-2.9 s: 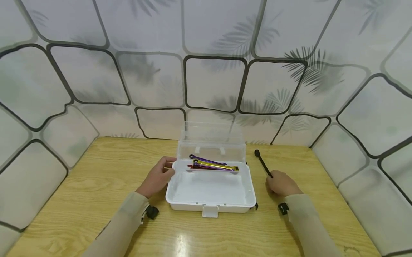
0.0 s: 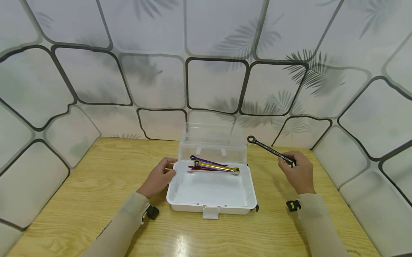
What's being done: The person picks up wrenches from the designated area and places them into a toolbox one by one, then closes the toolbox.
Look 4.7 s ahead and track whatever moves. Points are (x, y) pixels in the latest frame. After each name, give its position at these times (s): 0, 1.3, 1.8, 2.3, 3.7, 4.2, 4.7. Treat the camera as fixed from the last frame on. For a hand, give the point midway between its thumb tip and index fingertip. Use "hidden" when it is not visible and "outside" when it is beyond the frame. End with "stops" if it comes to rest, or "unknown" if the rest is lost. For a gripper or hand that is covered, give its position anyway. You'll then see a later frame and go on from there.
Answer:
black combination wrench: (272, 151) (254, 158) (244, 161) (229, 159) (215, 164) stops
right hand: (280, 157) (264, 163) (255, 165) (240, 163) (228, 165) (242, 158) (258, 174)

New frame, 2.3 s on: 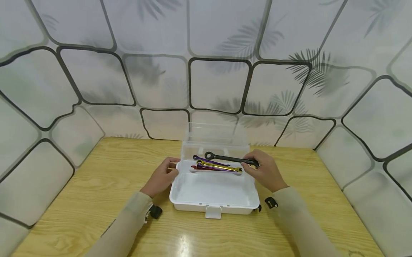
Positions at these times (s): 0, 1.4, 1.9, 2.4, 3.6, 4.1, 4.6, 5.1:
black combination wrench: (232, 159) (217, 164) stops
black combination wrench: (259, 208) (259, 208) (259, 208) (259, 208) (260, 202) (260, 197) (261, 184) (262, 183)
right hand: (242, 163) (231, 165) (244, 158) (261, 174) (257, 194) (258, 194) (264, 192) (268, 195)

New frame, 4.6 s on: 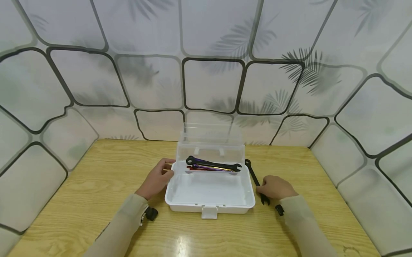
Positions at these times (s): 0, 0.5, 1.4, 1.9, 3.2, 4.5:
black combination wrench: (257, 183) (258, 182) (260, 174) (263, 165) (265, 154) (249, 154)
right hand: (260, 191) (264, 194) (268, 185) (269, 172) (272, 159) (258, 159)

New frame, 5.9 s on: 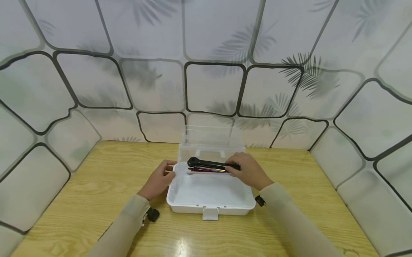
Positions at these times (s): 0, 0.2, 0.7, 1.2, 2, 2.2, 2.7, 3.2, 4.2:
left hand: (176, 167) (176, 167) (176, 167) (175, 166) (179, 160) (179, 159) (180, 158) (180, 155) (178, 154)
right hand: (225, 167) (224, 168) (244, 154) (249, 162) (243, 162) (243, 162) (244, 164) (246, 161) (248, 160)

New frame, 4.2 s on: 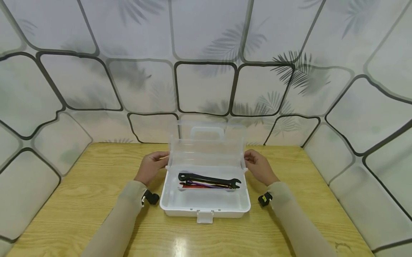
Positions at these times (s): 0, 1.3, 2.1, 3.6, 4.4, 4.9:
white toolbox with clear lid: (206, 178) (208, 174) (208, 173) (210, 170) stops
left hand: (171, 155) (168, 147) (172, 153) (192, 171) stops
right hand: (242, 159) (246, 150) (244, 154) (246, 170) (214, 201) (212, 190)

